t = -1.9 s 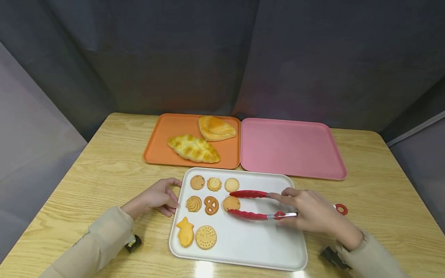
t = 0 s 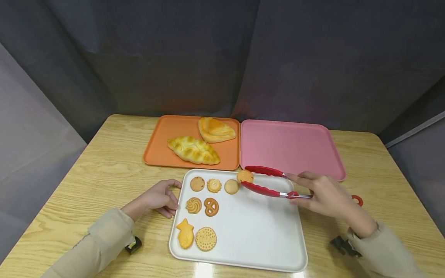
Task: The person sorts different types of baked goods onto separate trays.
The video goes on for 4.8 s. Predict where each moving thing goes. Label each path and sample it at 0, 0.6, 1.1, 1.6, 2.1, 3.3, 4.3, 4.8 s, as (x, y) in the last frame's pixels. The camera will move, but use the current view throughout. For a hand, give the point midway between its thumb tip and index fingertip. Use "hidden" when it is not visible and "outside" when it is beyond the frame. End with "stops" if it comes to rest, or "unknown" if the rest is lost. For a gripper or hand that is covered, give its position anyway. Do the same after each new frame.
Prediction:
red and steel tongs: (291, 186) (296, 170) (295, 158) (292, 147) (287, 140) (278, 137) (290, 144) (291, 154)
round chocolate chip cookie: (245, 177) (252, 159) (254, 146) (254, 136) (254, 130) stops
right hand: (293, 188) (297, 173) (296, 162) (295, 150) (291, 142) (284, 139) (294, 145) (294, 157)

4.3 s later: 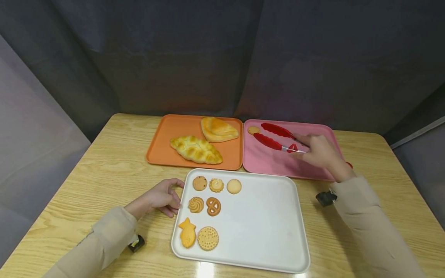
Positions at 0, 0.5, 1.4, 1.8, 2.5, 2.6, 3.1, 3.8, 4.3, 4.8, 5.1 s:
red and steel tongs: (293, 144) (294, 154) (291, 177) (290, 186) (281, 192) (280, 192) (275, 192) (276, 191) (279, 188) (285, 180) (287, 173)
plain pale round cookie: (234, 186) (234, 186) (234, 186) (234, 186) (234, 186) (234, 186) (234, 186) (235, 185) (237, 182) (243, 171) (246, 164)
right hand: (298, 145) (297, 157) (293, 180) (292, 189) (282, 194) (281, 194) (276, 194) (276, 193) (280, 191) (286, 183) (289, 177)

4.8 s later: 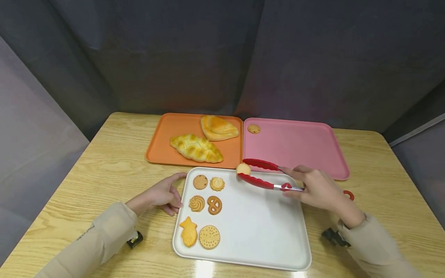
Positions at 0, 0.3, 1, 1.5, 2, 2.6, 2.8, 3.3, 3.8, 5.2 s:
red and steel tongs: (285, 178) (287, 172) (289, 161) (289, 153) (287, 150) (285, 148) (285, 148) (287, 153) (291, 162) (285, 198)
plain pale round cookie: (243, 170) (247, 163) (252, 152) (255, 144) stops
right hand: (287, 182) (289, 175) (291, 165) (293, 157) (292, 153) (290, 151) (291, 152) (292, 156) (293, 165) (287, 199)

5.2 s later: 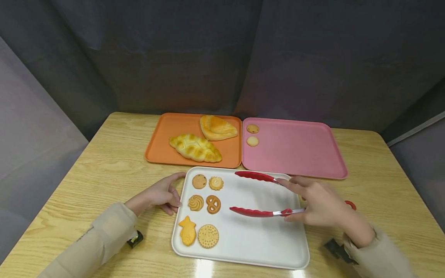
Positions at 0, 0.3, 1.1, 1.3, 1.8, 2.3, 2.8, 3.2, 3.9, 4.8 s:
red and steel tongs: (283, 197) (278, 204) (264, 219) (263, 221) (257, 225) (252, 224) (253, 224) (257, 224) (268, 214) (279, 201)
large round dotted cracker: (208, 236) (208, 236) (208, 236) (208, 236) (208, 236) (208, 236) (209, 234) (211, 231) (221, 216) (232, 197)
right hand: (285, 198) (280, 205) (266, 219) (266, 221) (259, 225) (255, 224) (255, 226) (258, 224) (270, 215) (280, 202)

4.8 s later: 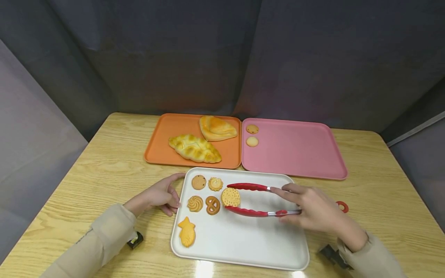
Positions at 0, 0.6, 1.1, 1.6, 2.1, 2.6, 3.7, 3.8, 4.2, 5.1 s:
red and steel tongs: (278, 202) (286, 189) (291, 179) (292, 170) (288, 167) (289, 167) (291, 175) (290, 176) (282, 180) (263, 185)
large round dotted cracker: (232, 198) (241, 179) (249, 165) (254, 156) stops
right hand: (280, 203) (288, 192) (292, 181) (295, 173) (292, 169) (292, 170) (293, 178) (292, 178) (285, 182) (265, 187)

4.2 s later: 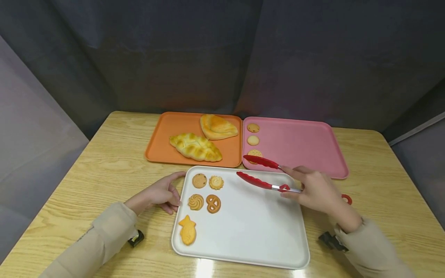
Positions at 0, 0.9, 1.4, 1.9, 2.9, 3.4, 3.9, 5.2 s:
red and steel tongs: (283, 178) (264, 183) (257, 183) (254, 183) (253, 183) (261, 181) (273, 173) (292, 155)
scalloped yellow cookie: (216, 182) (216, 182) (216, 182) (215, 182) (216, 181) (223, 176) (236, 165) (258, 144)
right hand: (285, 181) (265, 186) (259, 186) (255, 185) (254, 186) (262, 183) (274, 175) (294, 158)

